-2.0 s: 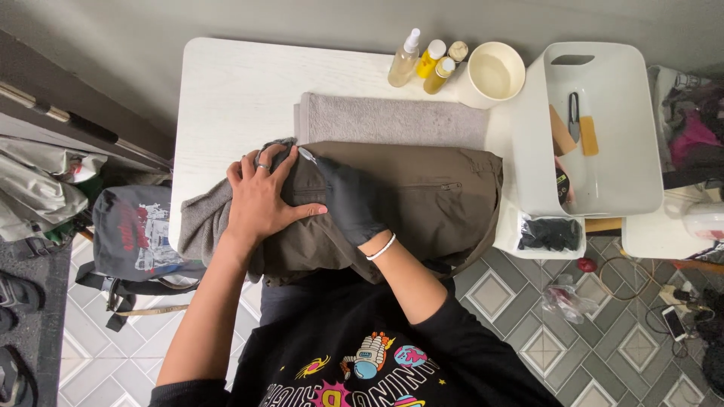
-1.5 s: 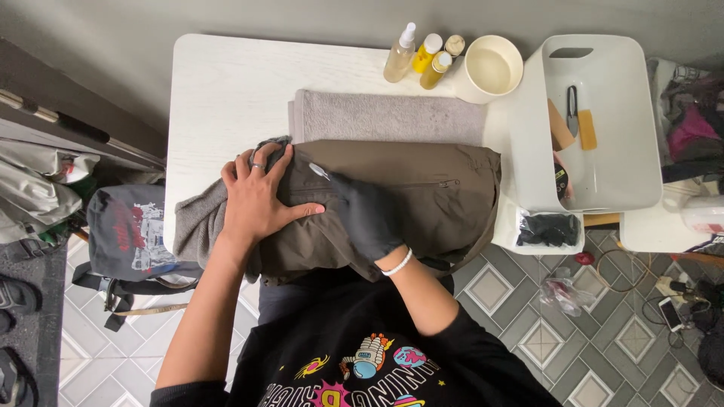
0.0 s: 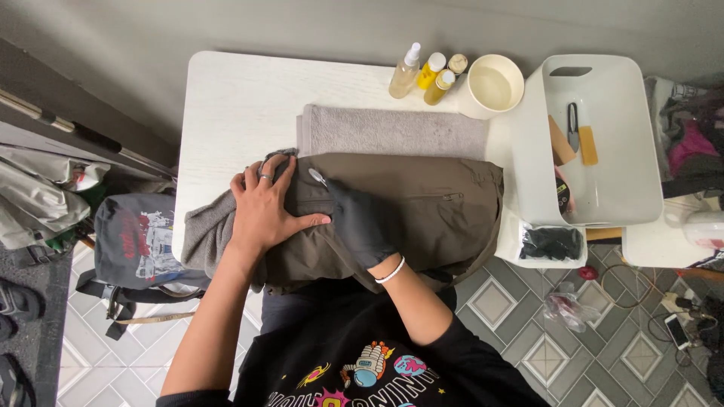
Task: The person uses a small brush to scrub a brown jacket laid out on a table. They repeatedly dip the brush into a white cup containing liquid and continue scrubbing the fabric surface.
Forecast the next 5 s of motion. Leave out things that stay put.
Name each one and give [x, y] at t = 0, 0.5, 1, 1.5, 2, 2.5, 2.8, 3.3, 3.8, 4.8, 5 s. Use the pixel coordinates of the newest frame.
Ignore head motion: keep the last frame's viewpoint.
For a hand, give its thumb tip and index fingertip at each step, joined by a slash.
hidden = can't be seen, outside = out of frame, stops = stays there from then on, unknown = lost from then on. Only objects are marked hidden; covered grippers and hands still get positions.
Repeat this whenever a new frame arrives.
clear toothbrush: [322, 181] [324, 180] [328, 176] [330, 175] [329, 174] [326, 168] [333, 173] [341, 185] [338, 184] [333, 176] [329, 173]
right hand: [335, 205]/[320, 175] [335, 201]/[322, 175] [335, 194]/[325, 168] [338, 193]/[324, 172] [338, 194]/[326, 169] [333, 193]/[325, 167] [340, 188]/[330, 168] [353, 202]/[340, 183] [342, 213]/[335, 180] [341, 197]/[328, 171] [337, 192]/[325, 166]

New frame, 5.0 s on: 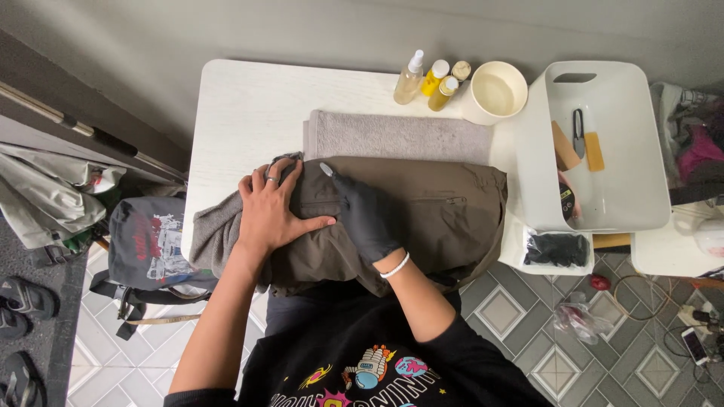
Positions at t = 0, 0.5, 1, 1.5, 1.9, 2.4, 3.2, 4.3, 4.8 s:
clear toothbrush: [331, 174] [334, 171] [332, 169] [358, 170] [504, 104] [495, 100] [504, 113] [346, 185] [348, 164]
right hand: [339, 193]/[327, 168] [336, 194]/[333, 169] [341, 187]/[324, 165] [351, 185]/[351, 163] [511, 115]/[512, 107] [517, 110]/[512, 106] [516, 123]/[508, 131] [360, 201]/[350, 186] [358, 180]/[353, 169]

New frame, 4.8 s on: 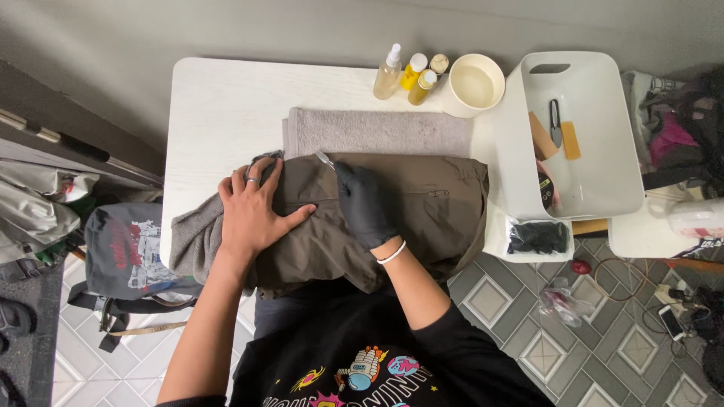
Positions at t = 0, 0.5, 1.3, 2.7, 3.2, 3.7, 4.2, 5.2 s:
clear toothbrush: [330, 163] [331, 159] [311, 167] [327, 174] [336, 165] [338, 161] [333, 174] [331, 199]
right hand: [341, 178]/[336, 168] [340, 171]/[336, 165] [323, 185]/[314, 171] [340, 188]/[333, 174] [348, 180]/[343, 166] [348, 177]/[342, 162] [346, 187]/[337, 176] [347, 206]/[338, 200]

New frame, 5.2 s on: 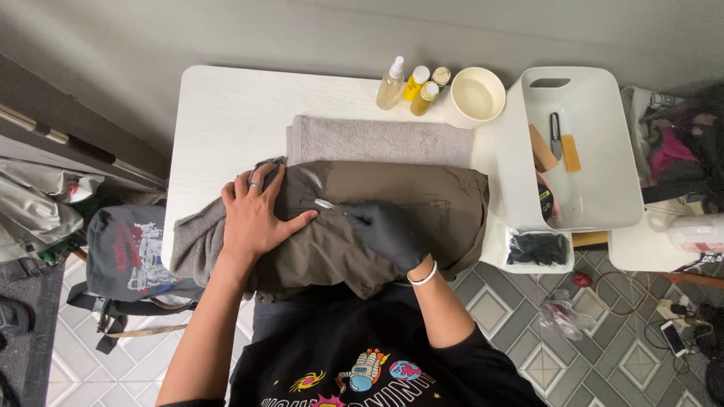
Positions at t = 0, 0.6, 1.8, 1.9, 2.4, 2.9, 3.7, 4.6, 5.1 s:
clear toothbrush: [331, 206] [330, 202] [342, 207] [347, 212] [343, 206] [327, 177] [340, 188] [341, 169] [339, 172]
right hand: [347, 213]/[338, 207] [346, 217]/[335, 205] [358, 227]/[345, 213] [362, 229]/[349, 215] [357, 222]/[347, 210] [341, 193]/[330, 184] [354, 203]/[344, 194] [352, 183]/[344, 172] [352, 184]/[342, 176]

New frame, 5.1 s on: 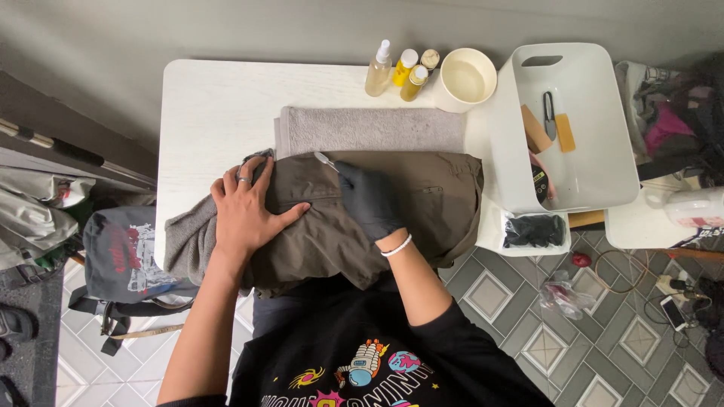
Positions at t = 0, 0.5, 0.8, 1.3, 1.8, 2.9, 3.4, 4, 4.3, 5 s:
clear toothbrush: [329, 163] [332, 159] [330, 161] [328, 165] [350, 143] [357, 143] [328, 173] [334, 180] [352, 184] [352, 184]
dark gray towel: [191, 234] [191, 233] [191, 234] [191, 234] [198, 233] [226, 223] [218, 226] [217, 232] stops
left hand: [305, 209]/[272, 162] [305, 209]/[271, 161] [305, 209]/[273, 161] [304, 208]/[271, 159] [239, 169]/[221, 148] [323, 193]/[332, 176] [302, 186]/[301, 170] [323, 198]/[324, 178] [321, 198]/[323, 177] [328, 198]/[323, 174]
right hand: [343, 175]/[333, 167] [344, 173]/[338, 159] [344, 175]/[336, 163] [344, 179]/[335, 172] [362, 160]/[355, 145] [362, 159]/[359, 143] [341, 183]/[332, 172] [348, 202]/[338, 183] [367, 227]/[373, 208] [371, 219]/[374, 207]

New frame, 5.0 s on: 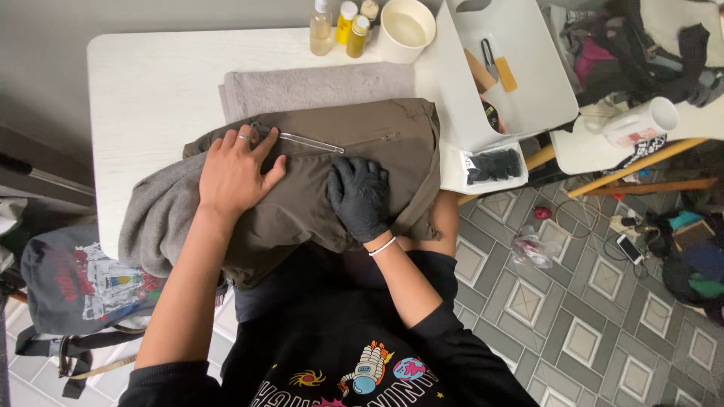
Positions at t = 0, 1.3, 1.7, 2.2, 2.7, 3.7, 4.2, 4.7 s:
clear toothbrush: [308, 141] [308, 141] [308, 141] [294, 137] [306, 120] [288, 133] [326, 111] [409, 30]
left hand: [284, 155]/[275, 132] [286, 154]/[277, 131] [284, 155]/[276, 132] [280, 156]/[265, 113] [276, 147]/[258, 126] [282, 150]/[263, 118] stops
right hand: [334, 173]/[334, 160] [422, 206]/[448, 190] [411, 233]/[407, 226] [308, 144]/[300, 131] [321, 127]/[315, 116] [303, 146]/[290, 126] [340, 120]/[329, 98] [424, 32]/[421, 24]

